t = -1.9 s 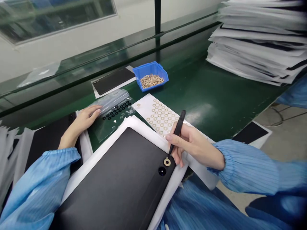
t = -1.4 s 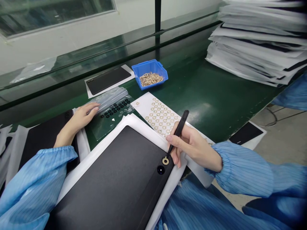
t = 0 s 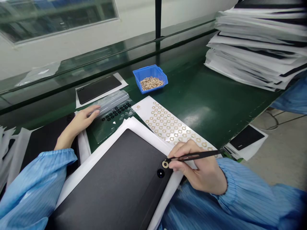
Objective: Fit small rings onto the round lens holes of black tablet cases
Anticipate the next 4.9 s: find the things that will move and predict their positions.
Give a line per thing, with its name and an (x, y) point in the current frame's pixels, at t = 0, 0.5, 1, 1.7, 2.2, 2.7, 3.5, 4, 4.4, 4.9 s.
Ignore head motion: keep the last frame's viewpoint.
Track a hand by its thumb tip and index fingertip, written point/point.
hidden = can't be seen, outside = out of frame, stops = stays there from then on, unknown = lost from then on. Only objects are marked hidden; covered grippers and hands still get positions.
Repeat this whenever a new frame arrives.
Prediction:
black tweezers: (194, 156) (192, 153) (196, 149) (196, 150) (198, 165) (197, 161) (196, 155) (198, 152) (196, 153) (195, 152)

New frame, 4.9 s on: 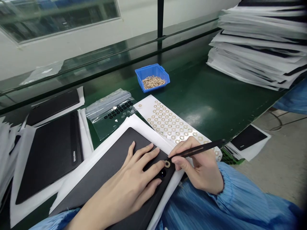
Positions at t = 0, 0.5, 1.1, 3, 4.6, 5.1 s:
black tweezers: (197, 149) (215, 125) (152, 52) (108, 96) (165, 152) (217, 148)
tan adhesive ring: (167, 164) (179, 153) hidden hidden hidden hidden
right hand: (174, 157)/(176, 157) (187, 136)/(188, 139) (150, 61)/(150, 66) (112, 103)/(113, 103) (169, 168)/(169, 166) (198, 143)/(189, 163)

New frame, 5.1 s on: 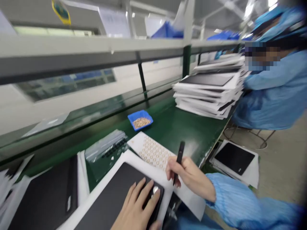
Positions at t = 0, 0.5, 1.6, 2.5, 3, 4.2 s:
black tweezers: (178, 162) (173, 171) (168, 168) (167, 167) (166, 166) (165, 163)
right hand: (165, 160)/(168, 180) (158, 178)/(159, 182) (155, 179)/(157, 183) (155, 179)/(157, 183) (153, 178)/(153, 181) (155, 177)/(155, 181)

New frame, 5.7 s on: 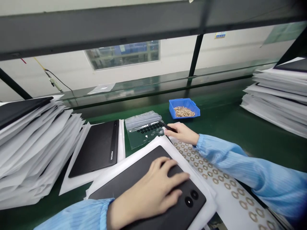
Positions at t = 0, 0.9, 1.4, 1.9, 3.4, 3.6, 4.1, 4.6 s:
black tweezers: (168, 128) (170, 131) (170, 133) (196, 120) (200, 123) (200, 154) (206, 166) (206, 166)
black tablet case: (149, 192) (122, 168) (107, 155) (98, 147) stops
white protective sheet: (166, 143) (143, 116) (129, 121) (120, 125) stops
tan adhesive ring: hidden hidden hidden hidden (185, 134) (197, 182) (204, 195) (204, 195)
small black lens ring: (194, 194) (159, 142) hidden hidden hidden hidden hidden hidden
left hand: (178, 190)/(190, 175) (116, 120)/(113, 125) unknown
right hand: (164, 131)/(169, 136) (165, 131)/(169, 143) (162, 136)/(170, 145) (186, 112)/(189, 128) (190, 123)/(193, 127) (191, 151)/(192, 154) (199, 166)/(200, 171) (197, 167)/(200, 170)

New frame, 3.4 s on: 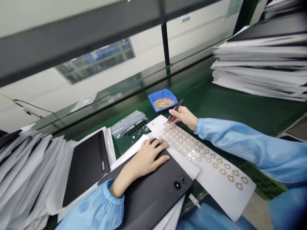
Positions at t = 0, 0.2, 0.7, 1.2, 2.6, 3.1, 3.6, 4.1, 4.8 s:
black tweezers: (175, 111) (176, 140) (183, 149) (184, 149) (194, 151) (197, 151) (197, 154) (180, 100) (139, 112)
tan adhesive ring: (166, 125) (177, 167) (183, 176) (184, 176) (184, 172) (183, 172) (184, 173) (177, 122) hidden
right hand: (167, 113)/(171, 116) (167, 140)/(171, 143) (175, 152)/(180, 155) (175, 153)/(180, 154) (183, 158)/(186, 160) (184, 160)/(187, 161) (186, 166)/(190, 166) (170, 105)/(176, 106) (142, 114)/(143, 115)

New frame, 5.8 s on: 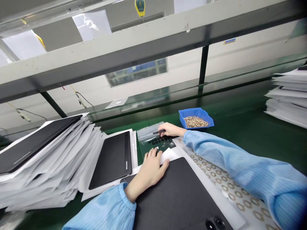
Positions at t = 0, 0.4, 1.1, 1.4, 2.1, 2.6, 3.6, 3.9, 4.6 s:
black tweezers: (160, 131) (181, 143) (227, 205) outside (279, 226) (269, 221) (262, 214) (243, 200) (187, 129)
small black lens ring: hidden (178, 153) (219, 222) stops
right hand: (158, 135)/(158, 133) (179, 153)/(178, 153) (224, 220)/(225, 226) outside (228, 214)/(231, 215) (222, 213)/(233, 223) (219, 212)/(228, 219) (214, 212)/(221, 212) (176, 142)/(182, 142)

